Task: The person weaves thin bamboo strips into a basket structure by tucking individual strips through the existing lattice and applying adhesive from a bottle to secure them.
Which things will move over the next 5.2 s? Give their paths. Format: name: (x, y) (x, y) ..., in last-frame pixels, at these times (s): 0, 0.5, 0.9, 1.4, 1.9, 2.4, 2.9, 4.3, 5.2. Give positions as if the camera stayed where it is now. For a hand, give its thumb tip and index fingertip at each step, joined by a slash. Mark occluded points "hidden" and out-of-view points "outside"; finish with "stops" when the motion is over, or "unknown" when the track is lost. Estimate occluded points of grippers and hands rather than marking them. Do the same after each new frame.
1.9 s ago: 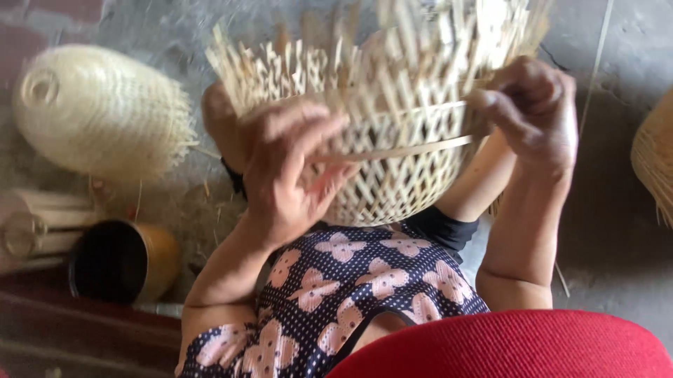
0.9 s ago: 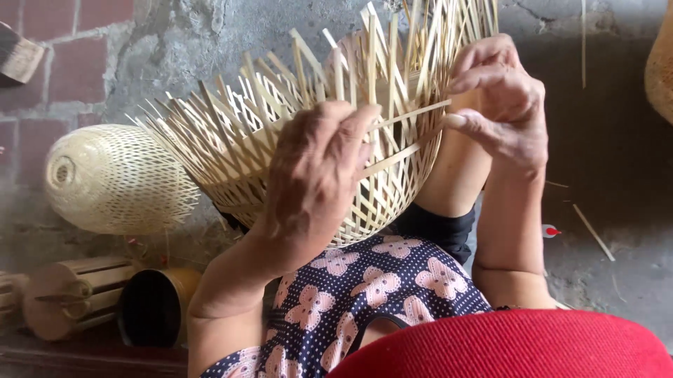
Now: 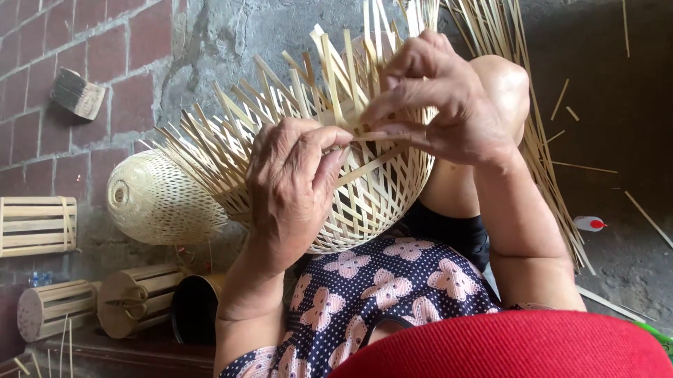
unfinished woven bamboo basket: (321, 147) (315, 151) (325, 148) (319, 149) (318, 146) (319, 148) (320, 140) (327, 164) (310, 149)
left hand: (347, 150)/(337, 140) (344, 148)/(336, 143) (351, 153)/(343, 145) (351, 150)/(343, 142) (354, 151)/(340, 147) (346, 135)/(336, 133) (335, 137)/(314, 111) (241, 189)/(239, 171) (332, 164)/(310, 147)
right hand: (360, 142)/(361, 120) (342, 132)/(344, 105) (347, 131)/(355, 110) (354, 114)/(371, 103) (362, 130)/(360, 124) (372, 121)/(389, 107) (372, 116)/(396, 111) (420, 126)/(430, 77) (415, 102)/(418, 85)

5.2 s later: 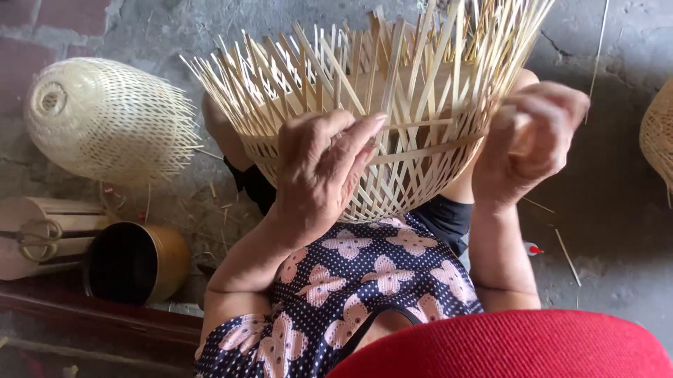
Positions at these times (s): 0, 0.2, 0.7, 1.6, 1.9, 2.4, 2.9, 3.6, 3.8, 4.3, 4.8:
left hand: (379, 142)/(377, 118) (383, 142)/(384, 120) (390, 139)/(381, 132) (398, 145)/(382, 132) (399, 146)/(388, 135) (398, 129)/(380, 94) (396, 136)/(377, 126) (406, 128)/(380, 123) (403, 135)/(375, 129) (395, 140)/(369, 132) (390, 129)/(377, 120)
right hand: (491, 104)/(507, 88) (431, 131)/(430, 121) (394, 129)/(409, 98) (414, 136)/(419, 124) (419, 131)/(419, 115) (408, 123)/(418, 111) (423, 143)/(421, 116) (407, 115)/(408, 93) (402, 117)/(396, 92) (390, 135)/(399, 109) (398, 139)/(407, 127)

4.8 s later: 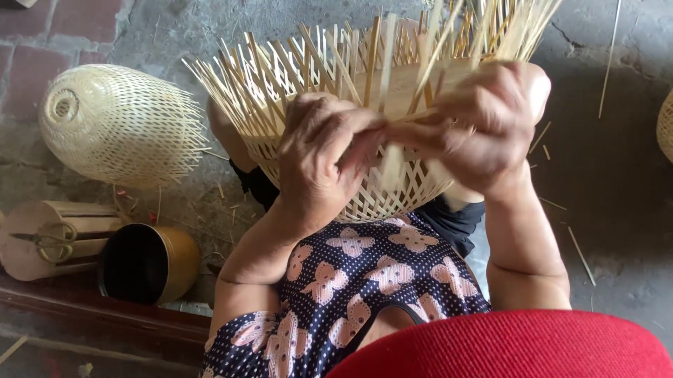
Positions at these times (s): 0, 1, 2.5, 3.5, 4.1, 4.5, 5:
unfinished woven bamboo basket: (368, 121) (368, 120) (371, 122) (372, 125) (361, 128) (349, 127) (350, 127)
left hand: (385, 130)/(372, 122) (400, 132)/(403, 106) (401, 123)/(389, 113) (389, 147)/(389, 137) (393, 134)/(386, 129) (394, 131)/(388, 124) (407, 119)/(393, 113)
right hand: (393, 140)/(401, 128) (436, 116)/(450, 113) (422, 107)/(436, 82) (405, 119)/(410, 98) (407, 139)/(411, 115) (420, 134)/(420, 123) (431, 102)/(436, 99)

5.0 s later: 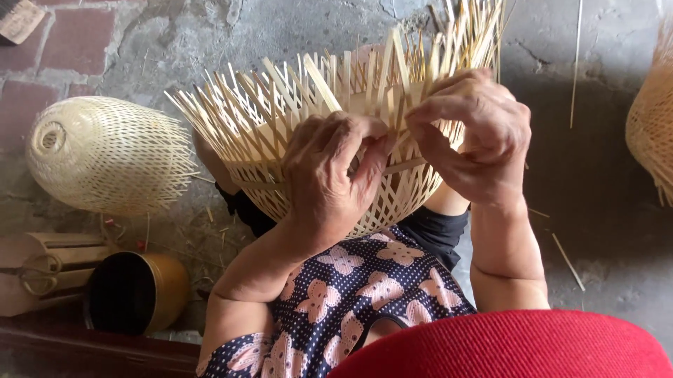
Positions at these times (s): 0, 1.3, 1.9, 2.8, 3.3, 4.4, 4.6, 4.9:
unfinished woven bamboo basket: (336, 142) (346, 132) (353, 136) (362, 131) (355, 136) (350, 136) stops
left hand: (391, 133)/(378, 128) (382, 137)/(369, 130) (368, 175)/(363, 160) (396, 247)/(383, 190) (392, 249)/(371, 195) (387, 244)/(360, 189) (381, 242)/(355, 185) (362, 181)/(360, 164)
right hand: (412, 117)/(417, 114) (398, 86)/(420, 80) (401, 129)/(428, 127) (403, 132)/(430, 129) stops

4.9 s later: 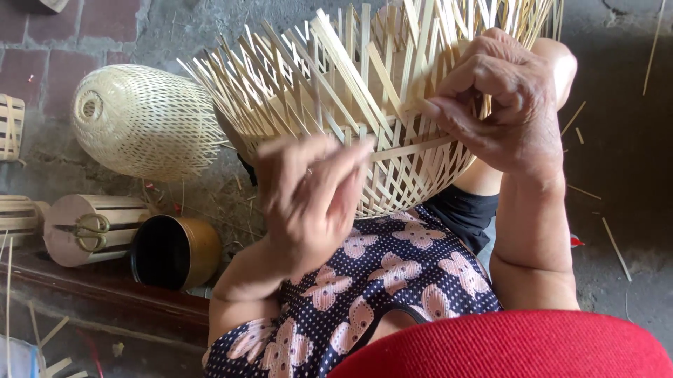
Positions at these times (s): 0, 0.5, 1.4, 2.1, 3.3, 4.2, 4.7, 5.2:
left hand: (368, 163)/(363, 145) (344, 112)/(332, 106) (347, 111)/(326, 117) (364, 98)/(348, 95) (391, 183)/(364, 134) (397, 287)/(364, 172) (392, 283)/(347, 172) (398, 257)/(372, 178)
right hand: (420, 105)/(453, 104) (424, 107)/(455, 105) (433, 99)/(458, 99) (423, 102)/(450, 100) (417, 102)/(448, 99) stops

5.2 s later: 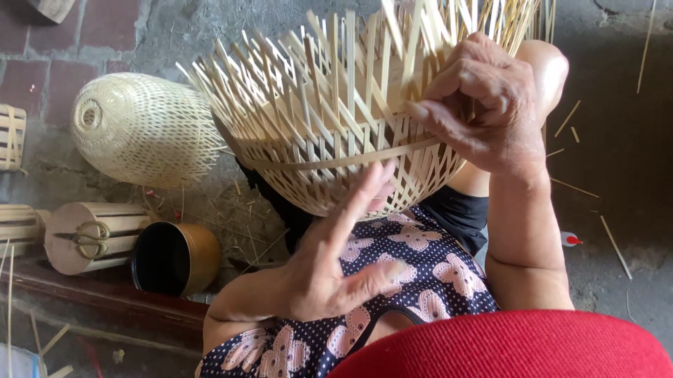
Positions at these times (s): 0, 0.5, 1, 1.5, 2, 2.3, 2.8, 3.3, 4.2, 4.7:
unfinished woven bamboo basket: (349, 116) (350, 117) (358, 116) (350, 121) (359, 118) (357, 127) (318, 143) (322, 122) (327, 116) (344, 129)
long thin bamboo strip: hidden hidden hidden hidden hidden hidden hidden hidden (534, 167) (588, 145)
left hand: (396, 262)/(368, 184) (377, 136)/(375, 115) (382, 148)/(372, 121) (374, 166)/(356, 133) (241, 154)/(180, 129) (244, 156)/(237, 135) (254, 196)/(242, 177) (248, 204)/(230, 186) (247, 203)/(235, 186) (255, 202)/(243, 178)
right hand: (409, 109)/(440, 108) (460, 104)/(463, 98) (527, 85)/(530, 70) (589, 89)/(592, 61) (528, 83)/(529, 37) (528, 92)/(513, 49) (431, 123)/(448, 79) unknown

